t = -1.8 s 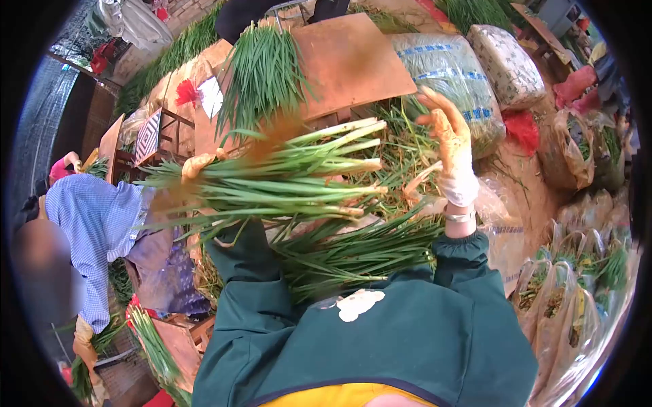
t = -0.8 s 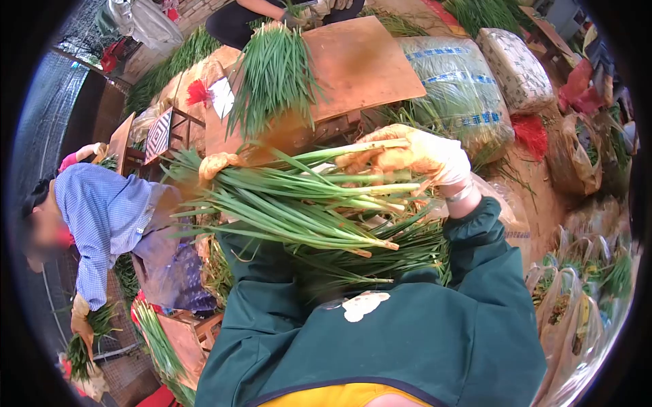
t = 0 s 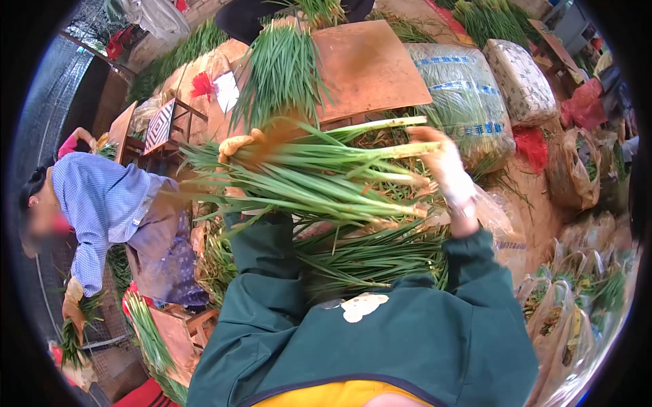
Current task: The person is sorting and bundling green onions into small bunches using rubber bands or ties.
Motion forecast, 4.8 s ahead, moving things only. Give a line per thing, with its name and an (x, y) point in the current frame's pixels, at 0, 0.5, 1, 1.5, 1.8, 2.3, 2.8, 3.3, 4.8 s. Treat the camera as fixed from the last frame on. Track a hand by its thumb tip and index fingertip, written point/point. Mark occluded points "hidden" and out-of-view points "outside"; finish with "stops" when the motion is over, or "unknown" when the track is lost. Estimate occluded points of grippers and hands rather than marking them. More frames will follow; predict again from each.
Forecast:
bunch of green onions: (311, 175) (310, 177) (299, 177) (298, 176) (290, 176) (302, 178) (291, 176) (302, 176) (303, 175)
left hand: (228, 152)/(230, 152) (224, 168)/(225, 170) (226, 160)/(233, 157) (230, 169)/(234, 164) (232, 170)/(231, 163) (230, 174)/(230, 163) (229, 174)/(231, 164) (231, 174)/(234, 166) (229, 172)/(229, 166)
right hand: (419, 146)/(415, 134) (369, 224)/(379, 164) (354, 214)/(356, 200) (350, 167)/(361, 152) (318, 194)/(319, 189) (370, 169)/(384, 151) (328, 184)/(331, 173) (526, 151)/(518, 136) (453, 173)/(459, 161)

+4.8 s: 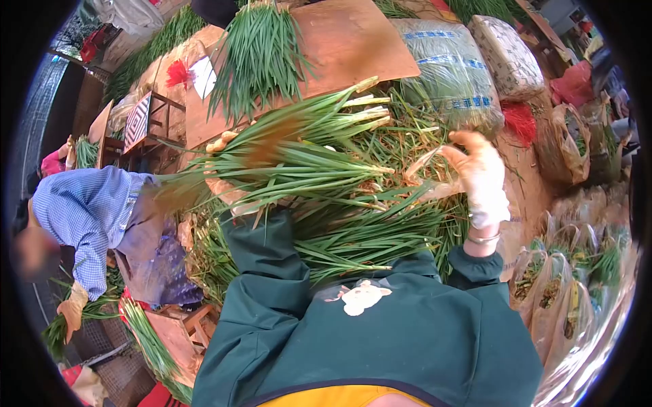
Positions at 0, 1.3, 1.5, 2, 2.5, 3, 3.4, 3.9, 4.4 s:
bunch of green onions: (290, 153) (283, 152) (273, 154) (283, 151) (289, 159) (291, 155) (287, 152) (288, 144) (284, 156)
left hand: (209, 157)/(208, 150) (201, 163)/(201, 157) (200, 161)/(203, 154) (200, 152)/(212, 132) (210, 157)/(225, 141) (206, 160)/(218, 146) (217, 159)/(229, 146) (215, 161)/(228, 147) (208, 161)/(220, 145)
right hand: (452, 143)/(457, 131) (412, 146)/(416, 115) (358, 169)/(348, 142) (370, 72)/(360, 73) (352, 149)/(343, 129) (359, 154)/(362, 137) (334, 148)/(331, 135) (321, 209)/(307, 198) (327, 139)/(325, 119)

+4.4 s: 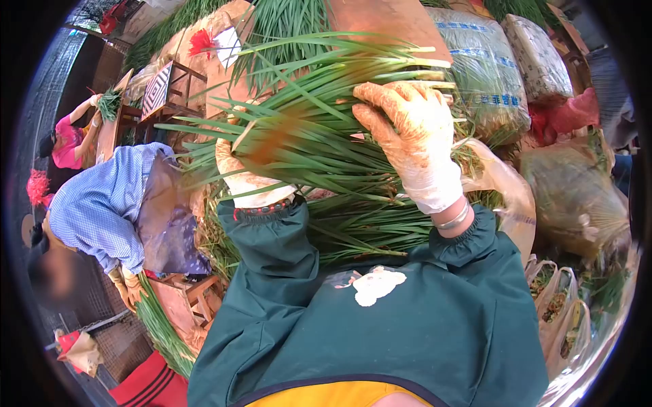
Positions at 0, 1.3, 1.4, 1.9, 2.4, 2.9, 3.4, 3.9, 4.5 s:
bunch of green onions: (311, 124) (308, 126) (311, 127) (306, 127) (285, 133) (279, 144) (259, 150) (281, 141) (271, 133)
left hand: (228, 125)/(241, 108) (219, 137)/(229, 123) (220, 139)/(230, 126) (218, 143)/(227, 128) (206, 146)/(212, 128) (206, 144)/(212, 133) (208, 139)/(215, 132) (208, 139)/(218, 128) (214, 141)/(226, 126)
right hand: (360, 111)/(359, 89) (411, 126)/(403, 117) (400, 109)/(388, 111) (461, 101)/(445, 92) (405, 142)/(411, 145) (371, 74)/(356, 33) (279, 81)/(271, 71) (397, 129)/(391, 98) (272, 135)/(261, 121)

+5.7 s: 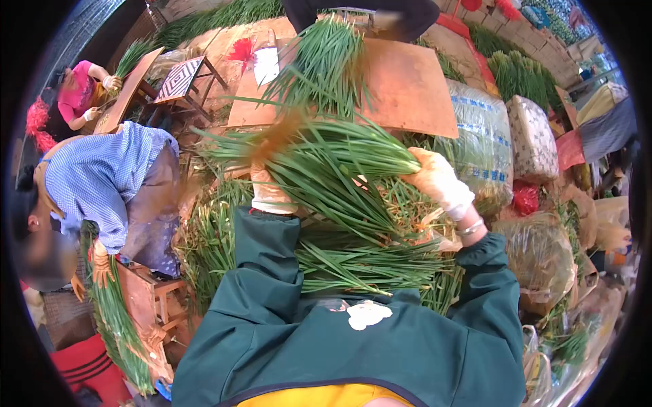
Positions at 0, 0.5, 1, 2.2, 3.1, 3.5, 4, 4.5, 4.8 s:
bunch of green onions: (316, 185) (326, 195) (333, 215) (315, 206) (307, 169) (314, 197) (322, 204) (327, 212) (326, 205)
bunch of peeled green onions: (362, 151) (385, 62) (444, 35) (531, 167) (383, 89) (377, 97) stops
left hand: (262, 146)/(284, 129) (274, 152)/(295, 130) (270, 156)/(284, 143) (258, 159)/(262, 153) (251, 154)/(255, 141) (256, 153)/(253, 160) (223, 169)/(233, 159) (224, 191)/(200, 169) (294, 227)/(306, 218)
right hand: (401, 173)/(404, 159) (435, 163)/(436, 159) (478, 159)/(470, 158) (606, 170)/(604, 166) (368, 10)/(356, 1) (379, 115)/(369, 104) (391, 211)/(379, 201) (371, 237)/(371, 190) (359, 229)/(365, 178)

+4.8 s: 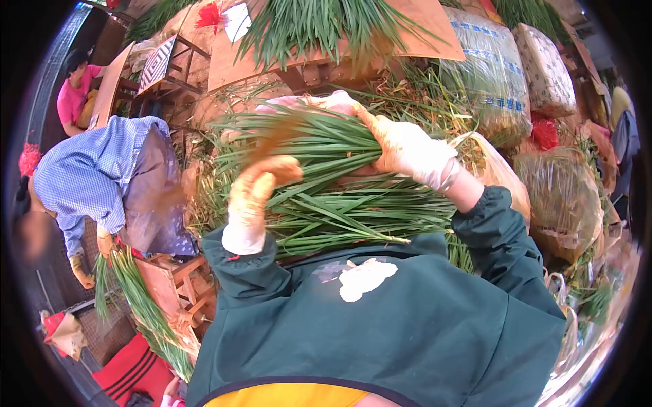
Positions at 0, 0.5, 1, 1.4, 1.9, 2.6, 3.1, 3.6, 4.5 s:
bunch of green onions: (316, 144) (321, 85) (343, 92) (378, 61) (428, 1) (283, 65) (400, 38) (470, 43) (369, 26)
left hand: (272, 177)/(290, 163) (355, 213)/(355, 183) (348, 220)/(342, 196) (345, 203)/(354, 176) (386, 113)/(386, 77) (300, 43)/(323, 31) (428, 74)/(425, 70) (455, 103)/(457, 77) outside
right hand: (361, 166)/(358, 104) (380, 128)/(378, 125) (410, 132)/(403, 122) (431, 121)/(422, 116) (465, 116)/(442, 103) (378, 126)/(378, 92) (457, 89)/(454, 50) (452, 60)/(452, 43) (521, 99)/(546, 82)

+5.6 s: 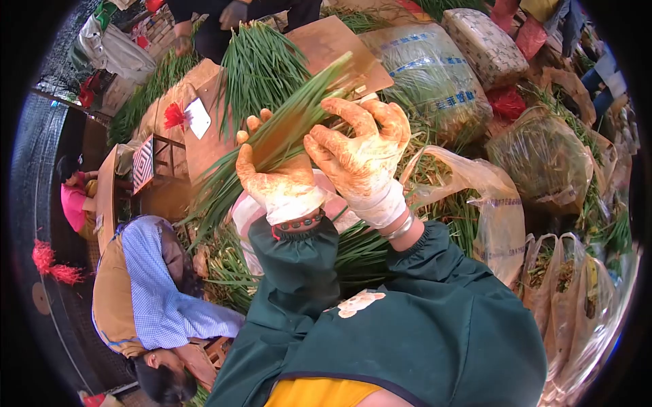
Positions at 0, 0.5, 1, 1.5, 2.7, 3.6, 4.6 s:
bunch of green onions: (277, 137) (269, 135) (273, 147) (276, 133) (259, 155) (268, 167) (257, 155)
left hand: (247, 149)/(243, 134) (227, 149)/(222, 138) (241, 160)/(232, 144) (223, 158)/(221, 143) (211, 168)/(206, 149) (217, 160)/(222, 136) (214, 167)/(216, 146)
right hand: (319, 145)/(319, 136) (447, 121)/(446, 103) (355, 115)/(355, 103) (468, 102)/(453, 90) (344, 132)/(334, 120) (354, 157)/(333, 124) (326, 168)/(325, 154)

